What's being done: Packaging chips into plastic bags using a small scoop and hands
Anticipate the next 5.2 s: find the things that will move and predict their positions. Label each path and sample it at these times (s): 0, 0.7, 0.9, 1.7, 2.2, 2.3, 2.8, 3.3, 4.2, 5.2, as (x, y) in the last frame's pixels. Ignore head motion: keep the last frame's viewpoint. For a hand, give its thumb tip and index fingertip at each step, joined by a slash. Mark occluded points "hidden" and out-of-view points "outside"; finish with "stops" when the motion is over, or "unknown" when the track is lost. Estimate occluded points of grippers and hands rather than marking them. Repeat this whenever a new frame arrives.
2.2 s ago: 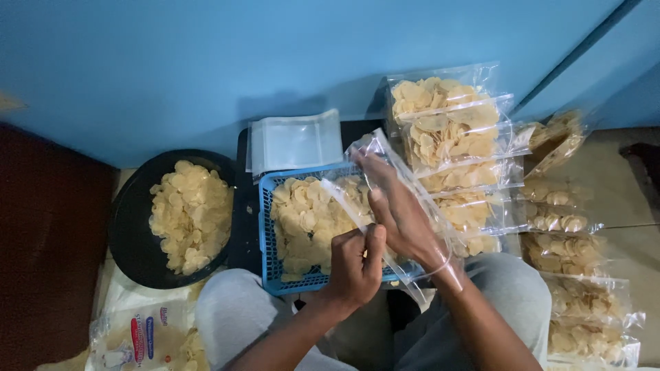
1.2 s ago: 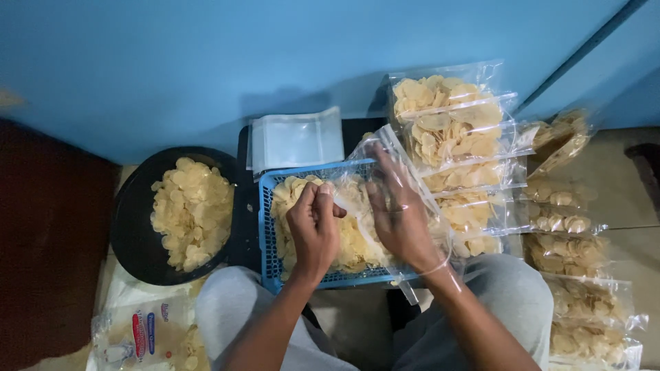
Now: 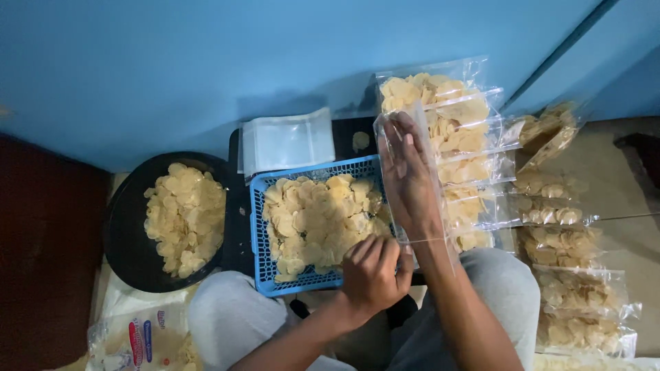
clear plastic bag: (412, 185) (397, 195) (359, 218) (277, 161) (358, 142) (354, 159) (325, 174) (297, 180) (305, 180) (315, 180)
left hand: (403, 247)/(394, 258) (373, 247)/(374, 196) (336, 195)/(330, 173) (273, 162)/(290, 172) (331, 184)/(254, 147) (341, 227)/(309, 139) (330, 198)/(321, 134) (319, 204)/(273, 140) (327, 204)/(283, 146) (330, 209)/(289, 148)
right hand: (407, 140)/(399, 118) (375, 153)/(367, 148) (330, 186)/(319, 173) (345, 199)/(320, 185) (355, 193)/(347, 184) (353, 205)/(348, 202) (343, 207)/(338, 204) (382, 192)/(378, 185) (368, 182)/(379, 183) (358, 183)/(369, 181)

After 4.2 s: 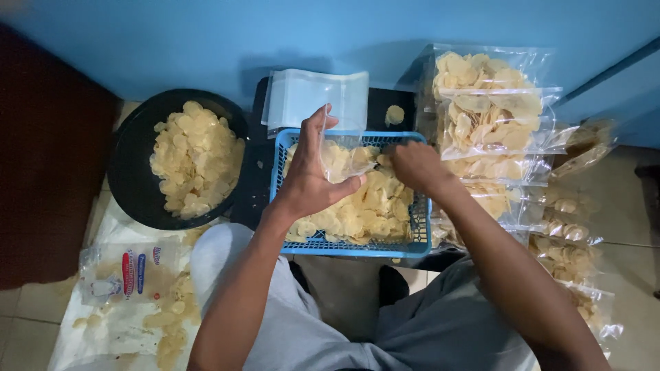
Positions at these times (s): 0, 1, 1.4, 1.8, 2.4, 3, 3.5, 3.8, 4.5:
clear plastic bag: (344, 149) (353, 152) (357, 151) (362, 155) (367, 157) (355, 143) (341, 139) (343, 138) (346, 142)
handful of chips: hidden (396, 167) (408, 125) (391, 140) (388, 119) hidden hidden hidden hidden
left hand: (362, 179)/(329, 107) (362, 185)/(332, 111) (364, 185)/(334, 115) (370, 190)/(340, 118) (375, 192)/(344, 120) (370, 178)/(333, 107) (359, 174)/(323, 108) stops
right hand: (391, 165)/(400, 168) (392, 164)/(401, 164) (419, 123)/(415, 111) (398, 129)/(409, 116) (379, 127)/(394, 121) (402, 137)/(406, 136) (368, 175)/(378, 174) (392, 174)/(391, 158) (390, 191)/(391, 183)

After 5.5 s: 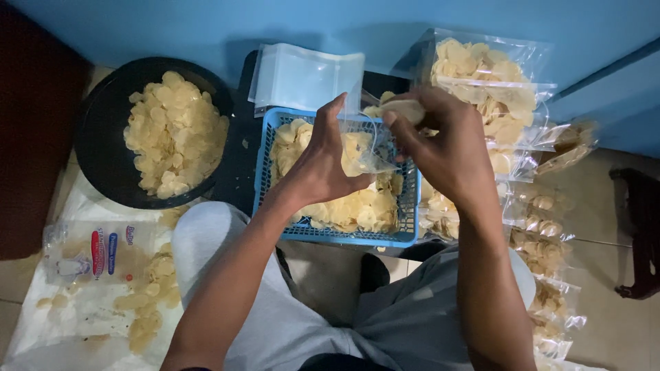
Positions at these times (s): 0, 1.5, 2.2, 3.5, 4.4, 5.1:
clear plastic bag: (365, 139) (343, 116) (344, 114) (340, 123) (356, 146) (367, 152)
left hand: (369, 178)/(342, 97) (357, 153)/(315, 79) (354, 153)/(316, 79) (356, 155)/(310, 78) (364, 185)/(338, 103) (380, 187)/(352, 110)
right hand: (386, 122)/(391, 113) (398, 151)/(393, 153) (387, 151)/(390, 150) (358, 150)/(362, 149) (405, 120)/(408, 112) (395, 123)/(389, 113)

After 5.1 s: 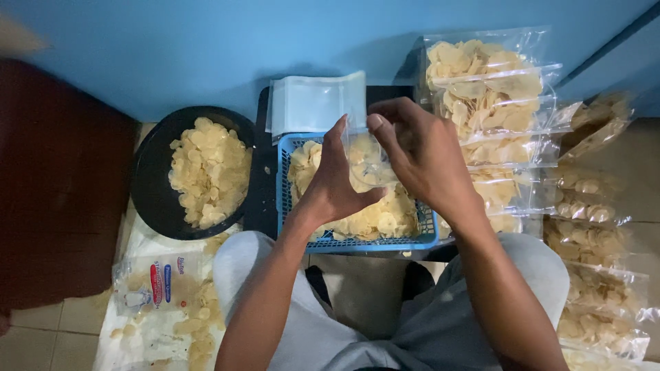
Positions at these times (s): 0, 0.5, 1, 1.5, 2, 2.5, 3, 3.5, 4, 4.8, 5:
clear plastic bag: (365, 155) (349, 157) (338, 153) (338, 151) (349, 155) (353, 157) (352, 158) (351, 157) (351, 160) (328, 148) (330, 148)
handful of chips: hidden hidden hidden (388, 164) (406, 119) (379, 117) (370, 128) (373, 119) (361, 106) hidden hidden
left hand: (382, 187)/(345, 118) (368, 186)/(323, 120) (359, 185)/(316, 117) (355, 184)/(314, 118) (366, 187)/(324, 121) (370, 186)/(326, 121) (372, 184)/(327, 120) (371, 184)/(327, 121) (372, 189)/(329, 124) (354, 175)/(304, 110) (355, 177)/(306, 111)
right hand: (374, 124)/(370, 116) (408, 113)/(396, 103) (365, 210)/(362, 179) (387, 168)/(387, 154) (397, 115)/(401, 94) (352, 130)/(360, 113) (367, 117)/(357, 102) (363, 119)/(352, 102) (341, 104)/(346, 89) (406, 225)/(405, 189) (390, 201)/(393, 184)

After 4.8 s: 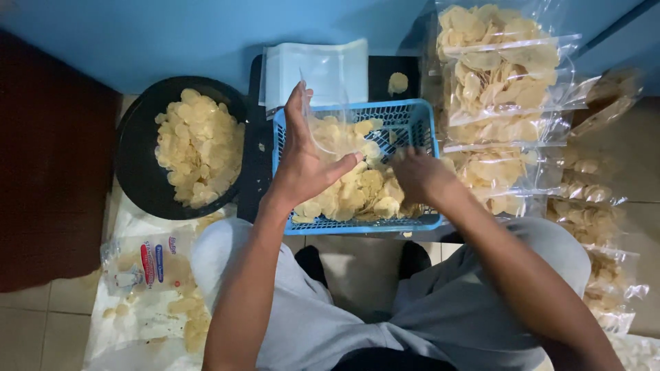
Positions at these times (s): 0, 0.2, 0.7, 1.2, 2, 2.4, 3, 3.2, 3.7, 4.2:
clear plastic bag: (330, 126) (332, 127) (334, 128) (335, 131) (344, 136) (356, 142) (363, 142) (365, 141) (331, 134) (308, 132)
handful of chips: hidden hidden hidden hidden (392, 130) (385, 105) (396, 115) (389, 118) hidden hidden
left hand: (357, 156)/(303, 83) (359, 158)/(306, 83) (359, 162)/(309, 86) (358, 164)/(310, 90) (366, 168)/(322, 94) (381, 173)/(332, 100) (378, 177)/(338, 102) (379, 177)/(341, 101) (370, 159)/(307, 90) (345, 148)/(283, 89)
right hand: (408, 207)/(407, 170) (391, 182)/(395, 164) (386, 219)/(382, 189) (392, 181)/(402, 173) (401, 137)/(401, 124) (387, 112)/(398, 107) (396, 132)/(380, 108) (391, 133)/(381, 103) (404, 101)/(397, 93) (387, 170)/(396, 162)

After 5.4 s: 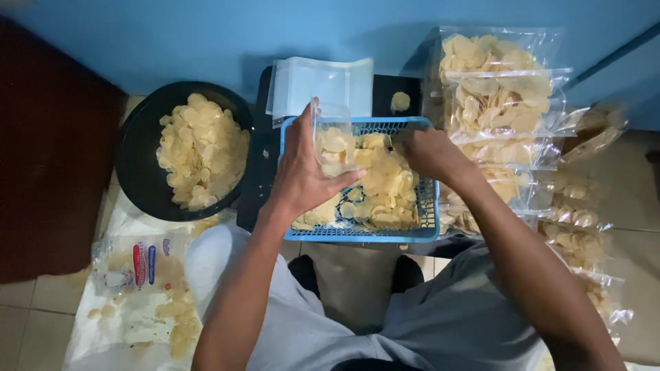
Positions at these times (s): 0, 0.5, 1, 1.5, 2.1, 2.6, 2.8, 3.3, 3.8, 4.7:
clear plastic bag: (334, 142) (329, 145) (329, 145) (334, 145) (345, 148) (345, 147) (343, 150) (345, 149) (348, 150) (336, 147)
handful of chips: hidden hidden hidden hidden hidden hidden hidden (369, 168) (402, 115) hidden
left hand: (363, 175)/(315, 100) (353, 174)/(309, 105) (353, 171)/(309, 102) (356, 176)/(314, 105) (362, 174)/(323, 107) (360, 177)/(326, 106) (359, 181)/(326, 107) (361, 180)/(326, 109) (360, 178)/(327, 110) (370, 171)/(311, 100)
right hand: (400, 148)/(406, 152) (391, 166)/(393, 159) (365, 180)/(370, 169) (378, 154)/(383, 138) (360, 128)/(361, 105) (376, 173)/(392, 156) (375, 173)/(381, 160) (374, 177)/(373, 169) (403, 117)/(412, 116) (409, 137)/(418, 144)

